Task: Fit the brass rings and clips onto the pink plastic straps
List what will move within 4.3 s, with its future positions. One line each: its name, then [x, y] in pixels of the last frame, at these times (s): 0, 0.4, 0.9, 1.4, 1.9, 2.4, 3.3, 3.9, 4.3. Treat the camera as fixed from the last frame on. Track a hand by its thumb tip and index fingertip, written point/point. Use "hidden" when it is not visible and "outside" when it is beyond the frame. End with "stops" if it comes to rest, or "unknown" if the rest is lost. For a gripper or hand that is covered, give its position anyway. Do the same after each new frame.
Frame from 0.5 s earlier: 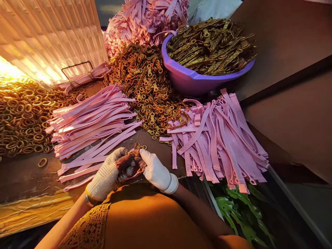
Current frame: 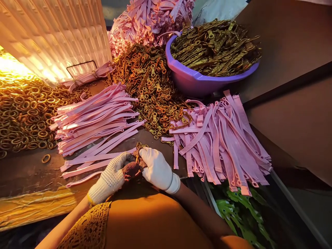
pink plastic strap: [115, 144] [115, 144] [115, 144] [115, 144] hidden hidden [109, 169] [99, 168] [110, 171]
brass clip: [139, 154] [137, 153] [137, 151] [139, 148] [145, 146] [144, 145] [134, 152] [131, 156] [141, 160]
brass ring: [139, 146] [139, 146] hidden hidden hidden hidden [132, 150] hidden hidden
right hand: [143, 166]/[138, 159] [139, 164]/[134, 157] [137, 158]/[134, 152] [141, 149]/[138, 147] [154, 152]/[146, 147] [152, 152]/[144, 142] [136, 157]/[133, 151] [135, 162]/[133, 159] [142, 173]/[143, 170]

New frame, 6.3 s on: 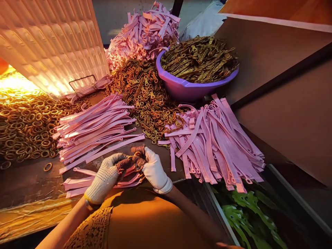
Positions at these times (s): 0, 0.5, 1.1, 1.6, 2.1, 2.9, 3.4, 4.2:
pink plastic strap: [115, 147] [115, 147] [115, 147] [116, 149] [118, 167] [125, 152] [125, 152] [113, 174]
brass clip: [137, 158] [135, 162] [141, 155] [148, 151] [135, 158] [136, 162] [132, 160] [138, 164]
brass ring: [130, 160] [133, 160] [138, 150] [145, 148] [133, 156] hidden hidden [138, 160]
left hand: [131, 161]/[130, 164] [135, 162]/[129, 167] [132, 149]/[134, 150] [135, 141]/[140, 134] [137, 157]/[132, 166] [128, 172]/[135, 170] [125, 171]/[132, 168] unknown
right hand: [134, 157]/[131, 151] [136, 171]/[137, 165] [147, 160]/[141, 154] [152, 158]/[147, 144] [141, 163]/[138, 160] [136, 160]/[138, 162] [138, 167]/[133, 160] [140, 168]/[144, 165]

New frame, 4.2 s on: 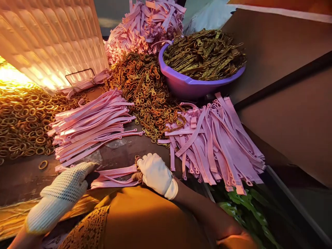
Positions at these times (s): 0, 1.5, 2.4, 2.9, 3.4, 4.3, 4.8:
pink plastic strap: [86, 152] [86, 152] [88, 152] [84, 155] [87, 162] [107, 152] [107, 152]
brass clip: hidden [131, 160] [138, 150] [136, 155] [131, 161] [131, 156] [128, 160]
brass ring: hidden [128, 159] [134, 148] [132, 156] [131, 155] [129, 155] [133, 157]
right hand: [140, 167]/[143, 164] [137, 159]/[138, 159] [144, 157]/[138, 152] [143, 164]/[134, 155] [137, 172]/[130, 167] [134, 159]/[132, 155] [131, 164]/[131, 162]

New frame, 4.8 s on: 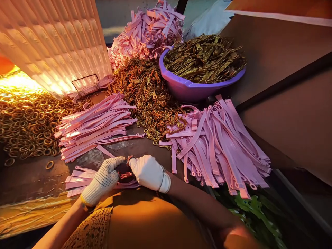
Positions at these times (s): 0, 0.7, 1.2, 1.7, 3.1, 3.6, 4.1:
pink plastic strap: [109, 154] [115, 168] hidden hidden hidden hidden hidden
pink plastic strap: [114, 140] [114, 140] [114, 140] [114, 140] [110, 143] [106, 152] [105, 155]
brass clip: [130, 161] [143, 163] [143, 163] hidden hidden hidden hidden
brass clip: hidden hidden hidden [134, 158] [141, 158] [137, 160] [131, 164]
left hand: [118, 172]/[130, 165] [116, 154]/[119, 155] [127, 159]/[127, 153] [132, 166]/[133, 149] [135, 150]/[133, 149] [126, 158]/[124, 161] [122, 169]/[130, 164]
right hand: [133, 165]/[133, 164] [152, 138]/[151, 139] [154, 142]/[152, 135] [138, 163]/[128, 154] [146, 167]/[140, 158] [141, 167]/[136, 158] [133, 162]/[136, 167]

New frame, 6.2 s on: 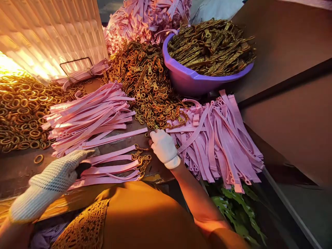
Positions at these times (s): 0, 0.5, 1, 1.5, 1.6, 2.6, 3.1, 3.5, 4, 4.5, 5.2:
pink plastic strap: hidden hidden hidden hidden hidden [106, 139] [106, 146] [106, 146] [104, 151] [105, 173] [85, 177]
brass clip: hidden [151, 142] [128, 157] [132, 160] [134, 163] [146, 145] [135, 155] [134, 158] [131, 167] [135, 166] hidden
brass ring: hidden [119, 160] [121, 159] [128, 159] [132, 161] [143, 145] [133, 155] hidden hidden hidden hidden
left hand: [89, 163]/[92, 157] [119, 155]/[126, 153] [122, 158]/[122, 155] [133, 168]/[129, 166] [138, 164]/[131, 170] [138, 145]/[138, 143] [127, 167]/[134, 164] [122, 175]/[133, 168] [125, 176]/[131, 179] [92, 177]/[95, 167] [122, 161]/[122, 165]
right hand: [152, 140]/[152, 140] [158, 148]/[149, 143] [133, 161]/[125, 152] [138, 163]/[136, 161] [137, 168]/[139, 165] [151, 157]/[144, 145] [137, 157]/[138, 160] [137, 161]/[135, 157] [136, 171]/[136, 169] [137, 166]/[139, 163] [154, 134]/[151, 130]

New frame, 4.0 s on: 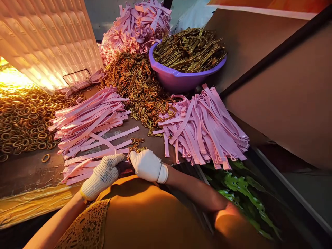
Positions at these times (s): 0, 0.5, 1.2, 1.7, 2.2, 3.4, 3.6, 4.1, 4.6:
pink plastic strap: [104, 142] [106, 161] [89, 164] [89, 164] [89, 164] hidden hidden hidden hidden
pink plastic strap: [113, 138] [113, 138] [113, 138] [113, 138] [113, 138] [101, 149] [98, 149] [96, 151] [102, 164]
brass clip: hidden hidden [147, 123] [132, 149] [134, 148] [127, 145] [126, 144] [126, 155] [139, 151]
left hand: [124, 164]/[130, 166] [94, 165]/[97, 156] [120, 148]/[120, 153] [128, 153]/[125, 157] [134, 139]/[129, 147] [124, 157]/[128, 156] [120, 158]/[126, 155] [119, 163]/[123, 164] unknown
right hand: [134, 160]/[134, 160] [135, 156]/[137, 154] [149, 129]/[146, 125] [136, 156]/[128, 151] [136, 154]/[137, 150] [129, 147]/[131, 149] [129, 152]/[126, 145] [129, 159]/[128, 157] [142, 127]/[142, 127]

